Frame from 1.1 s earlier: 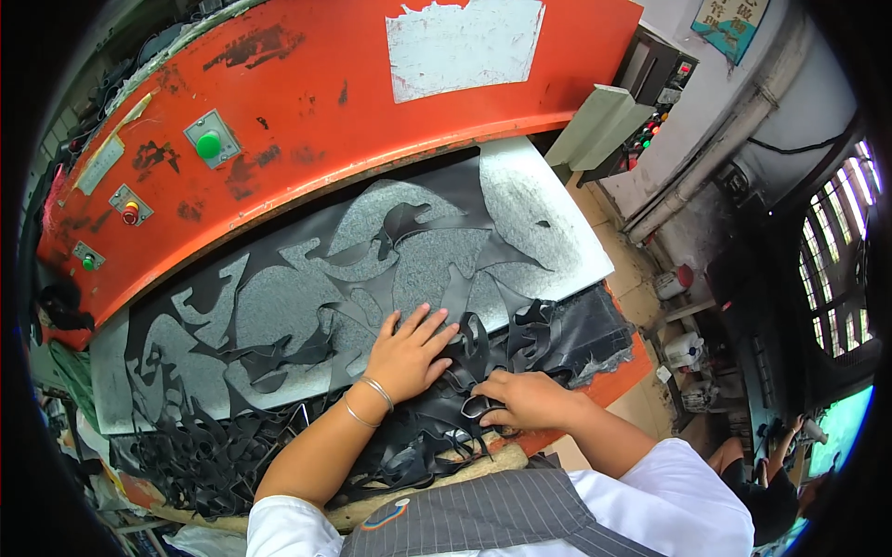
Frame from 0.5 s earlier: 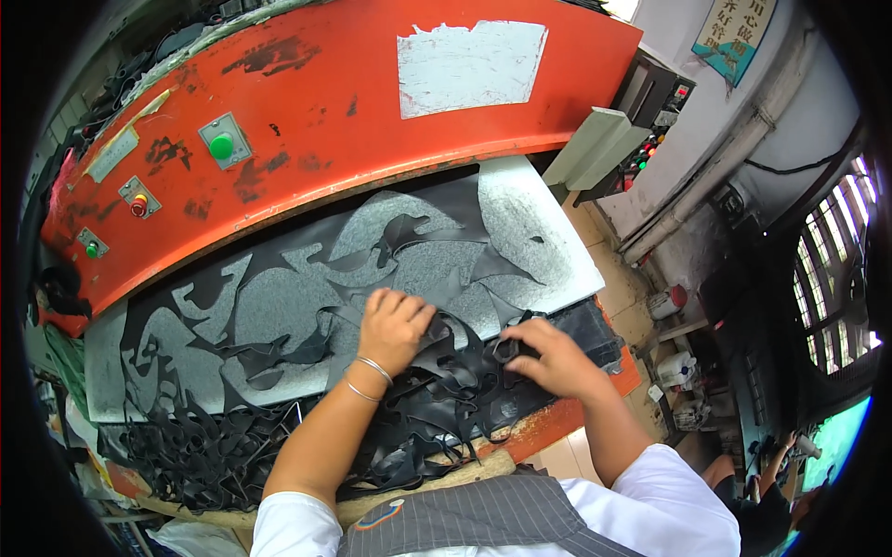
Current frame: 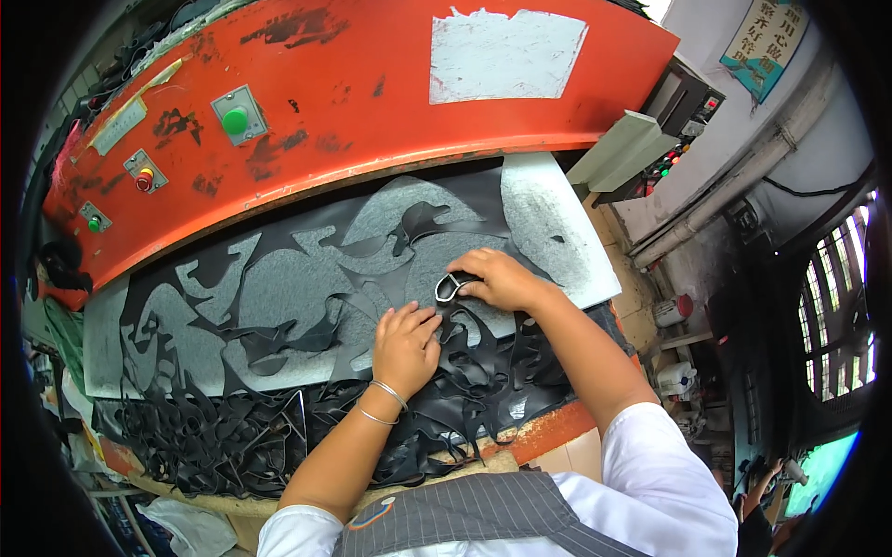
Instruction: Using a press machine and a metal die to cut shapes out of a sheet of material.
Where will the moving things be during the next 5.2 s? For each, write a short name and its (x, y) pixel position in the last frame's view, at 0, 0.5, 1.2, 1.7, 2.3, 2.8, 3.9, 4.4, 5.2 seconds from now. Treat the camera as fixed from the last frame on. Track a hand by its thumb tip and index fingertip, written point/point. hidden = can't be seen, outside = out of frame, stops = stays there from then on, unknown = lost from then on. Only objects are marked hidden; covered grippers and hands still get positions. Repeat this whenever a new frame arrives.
small metal cutting die: (449, 288) (454, 285) (433, 327) hidden hidden (449, 324) outside outside (341, 528)
left hand: (432, 337)/(437, 321) (437, 338)/(441, 320) (141, 339)/(123, 328) (150, 419)/(160, 416) (378, 519)/(372, 510) (381, 503)/(373, 504) outside outside outside
right hand: (463, 293)/(450, 267) (472, 294)/(460, 262) (324, 379)/(319, 334) (306, 439)/(316, 414) (428, 517)/(419, 495) (473, 319)/(447, 287) (456, 556)/(443, 548) outside (384, 502)/(357, 496)

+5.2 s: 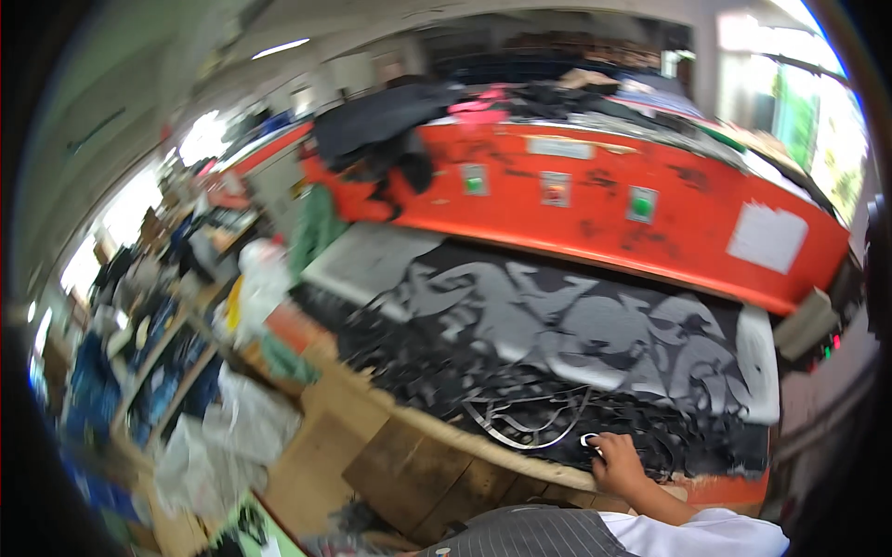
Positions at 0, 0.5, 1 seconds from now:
small metal cutting die: (591, 441) (640, 408) (633, 376)
left hand: (424, 541)/(427, 539) (615, 230)/(606, 240) (640, 183)/(631, 189)
right hand: (597, 462)/(597, 442) (612, 453)/(622, 440) (627, 423)/(640, 415)

